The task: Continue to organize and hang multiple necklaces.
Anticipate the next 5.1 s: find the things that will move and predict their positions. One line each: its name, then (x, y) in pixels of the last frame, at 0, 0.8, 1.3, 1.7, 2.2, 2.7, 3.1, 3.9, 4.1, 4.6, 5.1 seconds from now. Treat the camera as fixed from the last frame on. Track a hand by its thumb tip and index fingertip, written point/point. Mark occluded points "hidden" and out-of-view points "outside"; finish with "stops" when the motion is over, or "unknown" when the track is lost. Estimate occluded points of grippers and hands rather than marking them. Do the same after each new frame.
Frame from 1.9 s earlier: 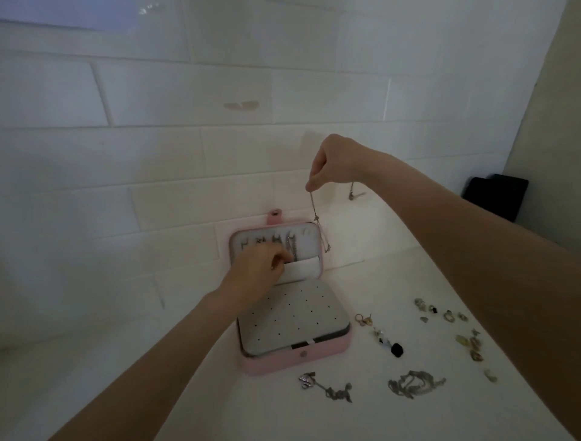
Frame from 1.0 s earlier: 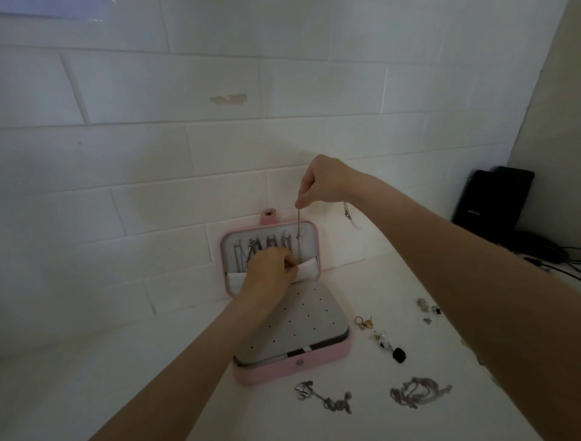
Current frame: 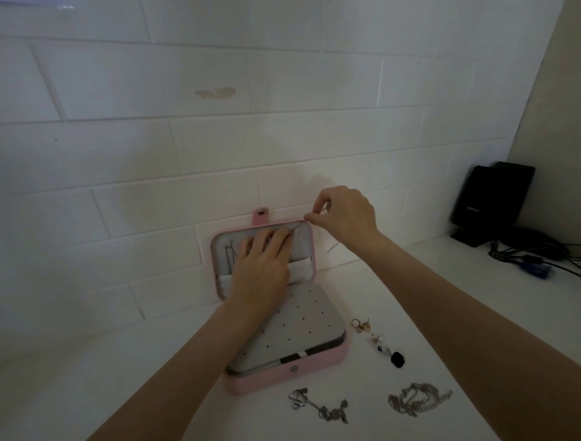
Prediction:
thin rose-gold necklace: (299, 225) (303, 237) (299, 249) (293, 239) (292, 239) (298, 241) (304, 244) (304, 250) stops
silver heart pendant necklace: (319, 406) (319, 406) (319, 406) (319, 406) (319, 406) (319, 406) (319, 406) (319, 406) (319, 406) (319, 406) (352, 405)
left hand: (275, 264)/(282, 240) (279, 264)/(285, 245) (296, 252)/(300, 241) (284, 227)/(283, 227) (277, 238)/(275, 237) (277, 276)/(271, 272) (277, 283)/(275, 277) (284, 279)/(282, 286) (282, 294)/(282, 286) (347, 357)/(352, 355) (346, 412)/(345, 414)
right hand: (304, 213)/(314, 213) (312, 238)/(320, 244) (298, 249)/(299, 247) (291, 224)/(300, 226) (297, 221)/(305, 227) (312, 269)/(322, 271) (330, 243)/(332, 242) (314, 237)/(307, 241) (312, 259)/(303, 267) (364, 361)/(363, 367) (354, 422)/(353, 424)

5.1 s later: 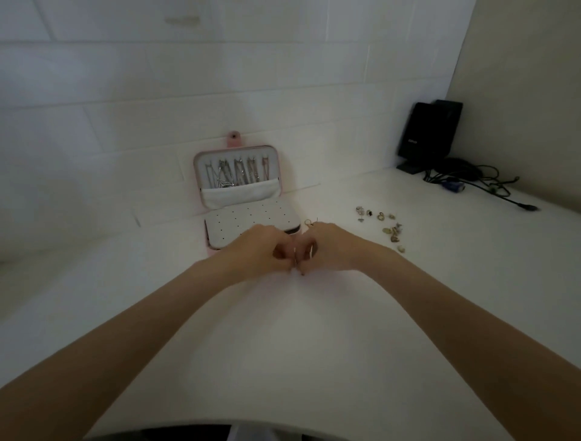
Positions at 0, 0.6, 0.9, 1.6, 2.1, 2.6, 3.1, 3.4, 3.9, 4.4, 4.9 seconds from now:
silver heart pendant necklace: (296, 257) (324, 243) (318, 243) (325, 256) (319, 252) (322, 253) (319, 252) (319, 255) (319, 256) (318, 242) (335, 220)
left hand: (292, 262)/(292, 264) (318, 212)/(322, 218) (329, 226)/(331, 216) (332, 240)/(330, 235) (323, 226)/(320, 224) (326, 232)/(320, 225) (320, 229)/(314, 226) (321, 231)/(307, 221) (316, 241)/(319, 239) (310, 228)/(315, 229) (315, 207)/(323, 214)
right hand: (298, 268)/(297, 269) (326, 217)/(323, 216) (333, 213)/(335, 219) (331, 238)/(341, 243) (322, 237)/(324, 241) (321, 238)/(326, 237) (316, 229)/(316, 229) (320, 236)/(324, 242) (319, 234)/(321, 237) (331, 214)/(335, 221) (332, 193)/(349, 197)

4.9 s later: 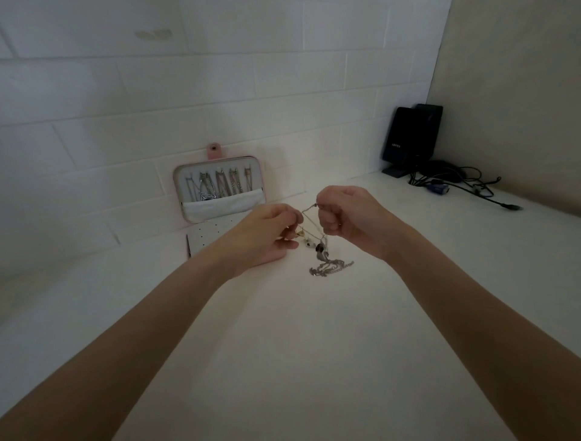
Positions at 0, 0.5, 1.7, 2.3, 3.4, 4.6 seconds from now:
silver heart pendant necklace: (317, 231) (303, 213) (305, 242) (310, 240) (303, 222) (332, 224)
left hand: (297, 218)/(304, 225) (285, 200)/(281, 207) (304, 242)/(305, 243) (308, 246)/(312, 250) (290, 239)/(296, 247) (307, 247)/(313, 248)
right hand: (313, 203)/(330, 208) (315, 202)/(321, 208) (314, 209)/(312, 212) (315, 223)/(316, 226) (324, 186)/(331, 189) (359, 180)/(364, 185)

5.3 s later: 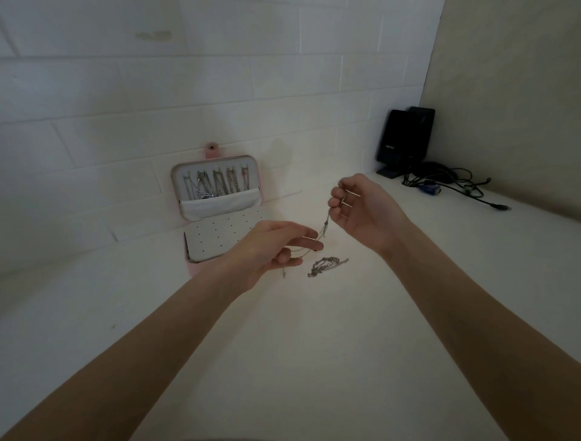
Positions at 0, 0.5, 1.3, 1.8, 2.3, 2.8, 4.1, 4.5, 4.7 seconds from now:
silver heart pendant necklace: (325, 226) (316, 225) (307, 242) (307, 260) (298, 260) stops
left hand: (309, 229)/(317, 238) (312, 228)/(317, 231) (309, 230)/(314, 240) (297, 227)/(297, 229) (299, 243)/(297, 243) (297, 252)/(292, 250) (290, 245)/(285, 226) (294, 235)/(289, 221) (293, 235)/(289, 218)
right hand: (337, 182)/(341, 186) (330, 181)/(335, 189) (311, 233)/(311, 236) (304, 235)/(306, 244) (298, 239)/(299, 247) (296, 244)/(297, 250) (292, 235)/(292, 237) (294, 227)/(295, 233) (291, 225)/(292, 232)

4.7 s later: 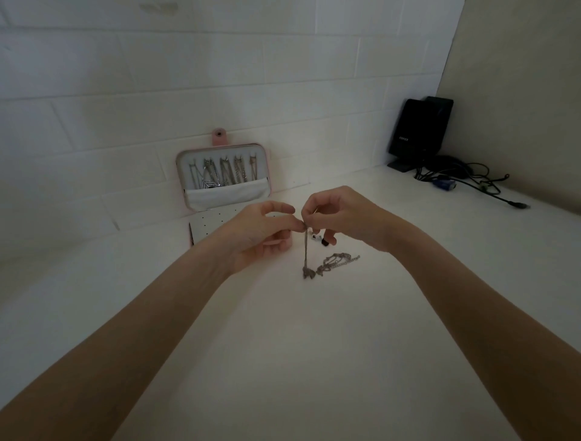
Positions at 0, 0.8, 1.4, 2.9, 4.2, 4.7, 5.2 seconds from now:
left hand: (306, 230)/(300, 212) (295, 234)/(288, 225) (299, 232)/(293, 223) (294, 215)/(284, 208) (301, 219)/(288, 207) (302, 233)/(295, 231) (293, 219)/(290, 218)
right hand: (303, 219)/(305, 227) (306, 221)/(307, 225) (298, 233)/(295, 213) (306, 212)/(316, 195) (300, 225)/(307, 201) (304, 232)/(299, 222) (305, 217)/(304, 211)

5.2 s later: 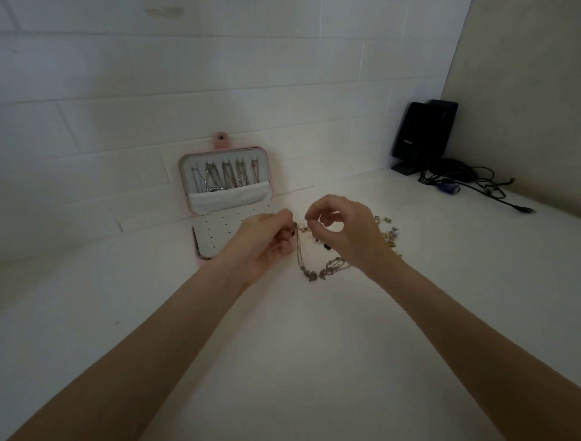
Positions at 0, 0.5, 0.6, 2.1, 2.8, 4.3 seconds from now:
silver heart pendant necklace: (300, 257) (300, 259) (301, 260) (303, 264) (303, 257) (313, 254)
left hand: (295, 223)/(292, 222) (300, 222)/(287, 214) (301, 229)/(295, 225) (303, 236)/(298, 233) (298, 217)/(288, 211) (312, 223)/(310, 221)
right hand: (308, 221)/(306, 215) (299, 227)/(305, 228) (299, 229)/(306, 232) (303, 229)/(308, 229) (300, 220)/(301, 219) (312, 226)/(316, 227)

